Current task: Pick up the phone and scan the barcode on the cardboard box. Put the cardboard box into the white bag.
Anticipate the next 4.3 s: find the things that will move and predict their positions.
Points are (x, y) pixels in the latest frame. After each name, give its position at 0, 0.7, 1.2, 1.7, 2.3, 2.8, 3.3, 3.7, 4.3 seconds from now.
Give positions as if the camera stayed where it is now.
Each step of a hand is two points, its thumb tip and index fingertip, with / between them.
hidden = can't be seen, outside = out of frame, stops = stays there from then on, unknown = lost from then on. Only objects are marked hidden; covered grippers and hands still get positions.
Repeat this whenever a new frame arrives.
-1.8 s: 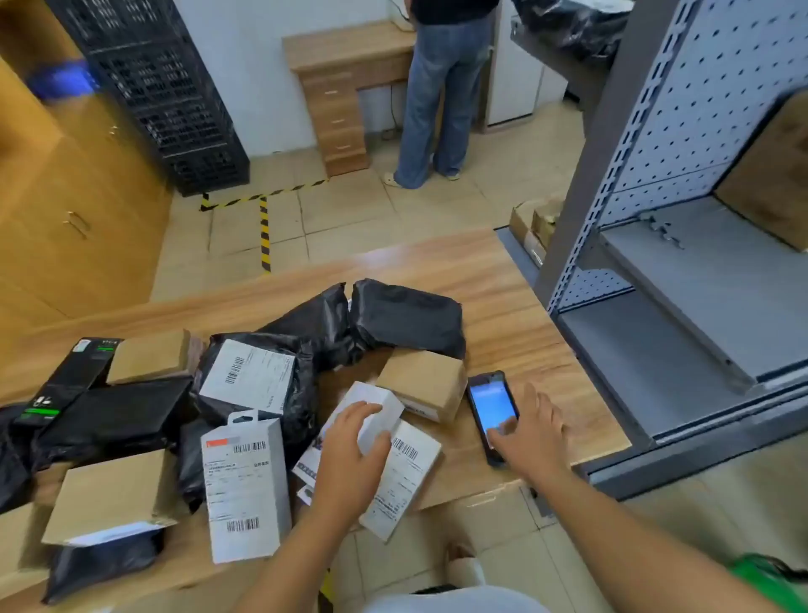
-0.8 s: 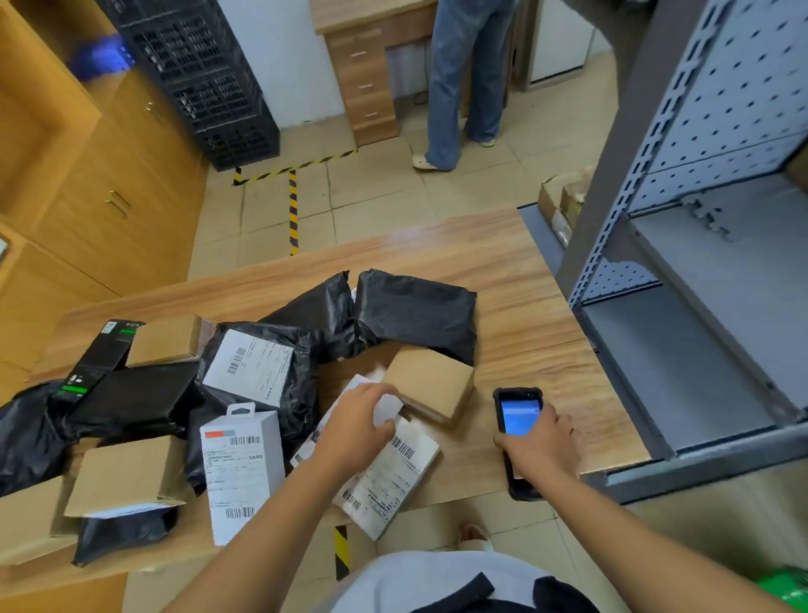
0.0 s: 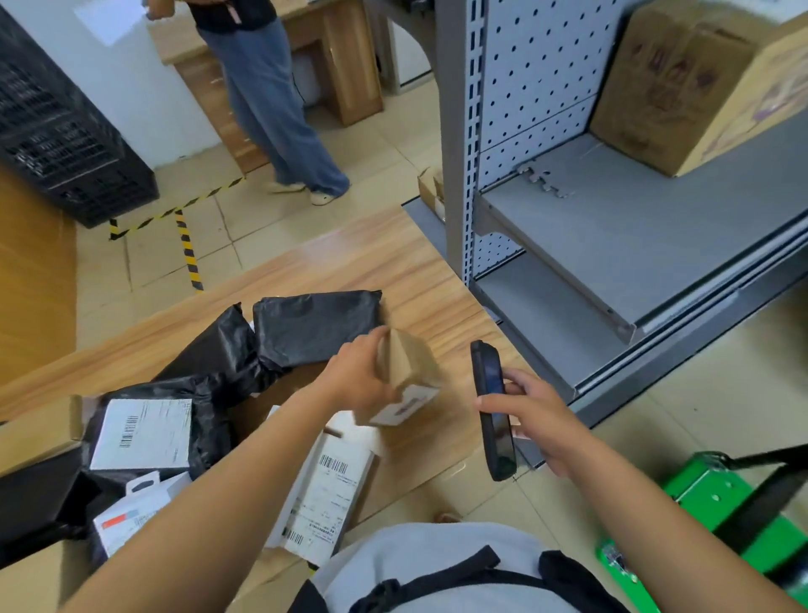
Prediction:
black phone: (492, 409) (494, 411) (480, 431) (476, 447) (554, 448) (567, 450) (577, 454) (522, 458) (294, 553)
small cardboard box with barcode label: (399, 377) (436, 399) (436, 408) (436, 408) (435, 402) (435, 415) (435, 415) (413, 416) (145, 546)
left hand: (404, 395)/(390, 330) (424, 402)/(420, 408) (425, 375)/(422, 357) (435, 392)/(430, 384) (409, 420)/(406, 355) (424, 451)/(396, 393) (425, 451)/(395, 393) (406, 459)/(374, 401) (200, 569)/(128, 538)
right hand: (471, 402)/(474, 376) (475, 402)/(475, 376) (470, 429)/(443, 389) (456, 433)/(433, 417) (512, 457)/(519, 430) (523, 461)/(541, 430) (534, 461)/(553, 438) (486, 451)/(480, 433) (265, 536)/(266, 493)

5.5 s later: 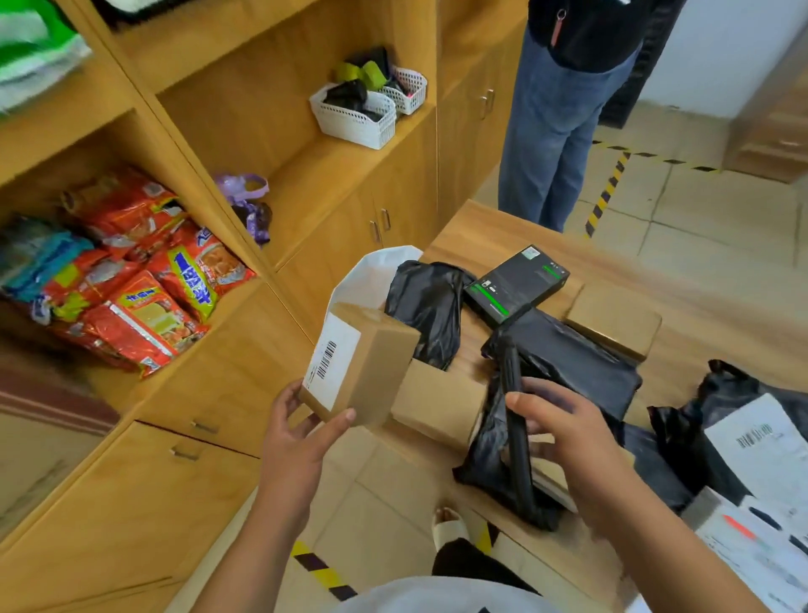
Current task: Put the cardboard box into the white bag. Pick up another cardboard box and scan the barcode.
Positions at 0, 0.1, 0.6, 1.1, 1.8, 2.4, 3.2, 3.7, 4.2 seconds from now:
black phone: (516, 430) (503, 396) (443, 310) (395, 289) (448, 341) (558, 465) (570, 469) (545, 475) (555, 491)
small cardboard box with barcode label: (360, 363) (349, 348) (346, 293) (383, 298) (353, 357) stops
cardboard box with large shipping label: (439, 403) (439, 403) (439, 403) (439, 403) (439, 403) (436, 413) (426, 417) (426, 416) (430, 423)
left hand: (354, 413)/(301, 370) (343, 380)/(296, 348) (327, 288)/(296, 270) (346, 283)/(326, 266) (406, 287)/(412, 265) (404, 423)/(459, 369) (402, 424)/(407, 400) (411, 431)/(401, 380) (404, 432)/(419, 395)
right hand: (508, 400)/(501, 378) (494, 368)/(490, 352) (431, 289)/(449, 285) (391, 269)/(420, 270) (456, 319)/(467, 317) (577, 437)/(573, 435) (582, 443)/(570, 429) (552, 452)/(543, 433) (557, 464)/(555, 448)

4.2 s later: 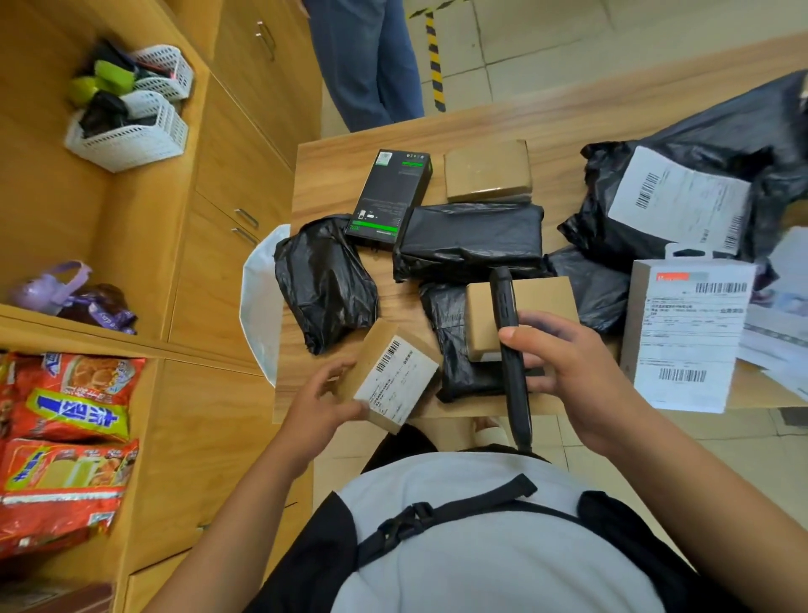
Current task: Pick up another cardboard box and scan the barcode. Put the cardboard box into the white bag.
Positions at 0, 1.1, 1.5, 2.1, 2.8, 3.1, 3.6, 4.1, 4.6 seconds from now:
black phone: (511, 359) (388, 393) (434, 488) (420, 506) (344, 455) (314, 426) (343, 431) (389, 446) (537, 499)
cardboard box with large shipping label: (389, 375) (390, 356) (391, 354) (391, 355) (313, 326) (238, 288) (240, 284) hidden hidden
left hand: (369, 402)/(359, 360) (353, 373)/(354, 337) (350, 365)/(352, 333) (351, 367)/(354, 334) (269, 346)/(261, 318) (200, 315)/(189, 300) (211, 301)/(205, 294) (260, 312)/(259, 297) (435, 345)/(445, 316)
right hand: (499, 335)/(491, 321) (365, 376)/(372, 356) (383, 478)/(439, 427) (366, 492)/(427, 444) (288, 447)/(371, 405) (261, 417)/(343, 352) (305, 416)/(373, 359) (359, 425)/(424, 375) (502, 467)/(573, 432)

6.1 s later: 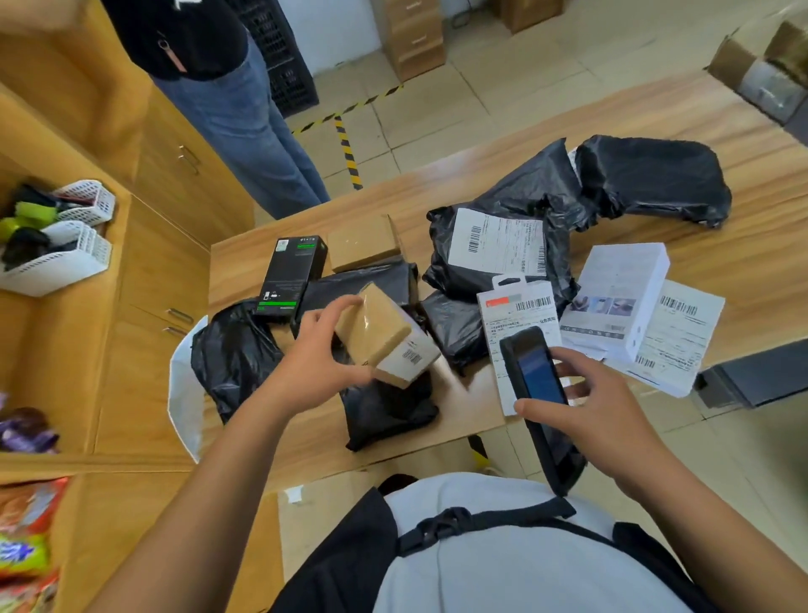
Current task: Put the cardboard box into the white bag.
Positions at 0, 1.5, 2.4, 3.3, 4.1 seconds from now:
black phone: (543, 409) (534, 424) (497, 429) (177, 390) (197, 440)
taped cardboard box with barcode label: (385, 336) (383, 356) (349, 361) (102, 372) (185, 399)
left hand: (378, 373)/(365, 299) (381, 390)/(333, 338) (339, 392)/(291, 344) (88, 396)/(51, 388) (164, 385)/(147, 386)
right hand: (513, 402)/(540, 345) (496, 432)/(490, 360) (454, 442)/(463, 375) (137, 404)/(182, 335) (167, 436)/(219, 378)

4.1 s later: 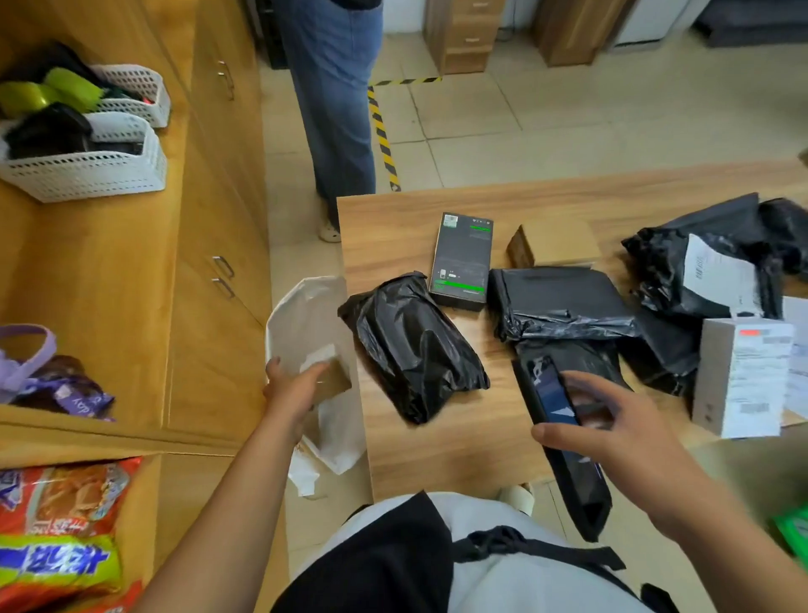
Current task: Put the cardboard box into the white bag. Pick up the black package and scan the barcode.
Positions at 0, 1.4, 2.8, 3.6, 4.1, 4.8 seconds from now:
black phone: (566, 442) (805, 476) outside (807, 434) (767, 440) (743, 434)
flat black package with shipping label: (561, 303) (565, 302) (603, 317) (536, 422) (520, 415) (525, 476)
left hand: (327, 358)/(278, 353) (519, 341)/(540, 301) (579, 297)/(585, 300) (529, 440)/(496, 450) (548, 412)/(470, 410) (488, 492)/(536, 431)
right hand: (529, 434)/(547, 370) (769, 462)/(789, 408) outside outside/(747, 370) (760, 432)/(725, 377) (733, 428)/(699, 371)

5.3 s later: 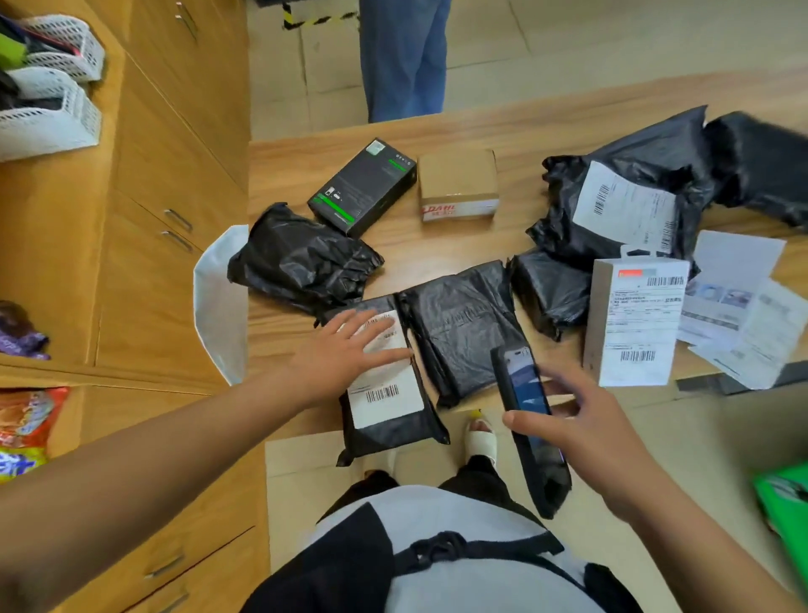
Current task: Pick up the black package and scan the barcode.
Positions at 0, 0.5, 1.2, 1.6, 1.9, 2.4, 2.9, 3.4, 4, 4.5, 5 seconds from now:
black phone: (532, 430) (455, 480) (462, 526) (480, 544) (476, 547) (445, 499) (415, 490) (403, 473) (374, 445) (372, 462) (389, 474)
flat black package with shipping label: (381, 377) (370, 377) (371, 378) (372, 378) (365, 382) (354, 384) (349, 381) (343, 377) (198, 365) (186, 284) (218, 296)
left hand: (351, 358)/(413, 342) (385, 411)/(359, 343) (390, 428)/(370, 351) (383, 433)/(371, 350) (360, 435)/(367, 353) (322, 405)/(357, 351) (360, 437)/(341, 355) (340, 431)/(341, 353) (215, 401)/(169, 337) (205, 312)/(171, 271) (219, 290)/(203, 276)
right hand: (498, 419)/(521, 360) (408, 482)/(452, 414) (403, 524)/(466, 489) (415, 540)/(476, 496) (418, 539)/(474, 504) (402, 474)/(461, 423) (384, 473)/(449, 408) (375, 454)/(428, 398) (345, 431)/(392, 379) (338, 455)/(395, 391) (354, 472)/(424, 402)

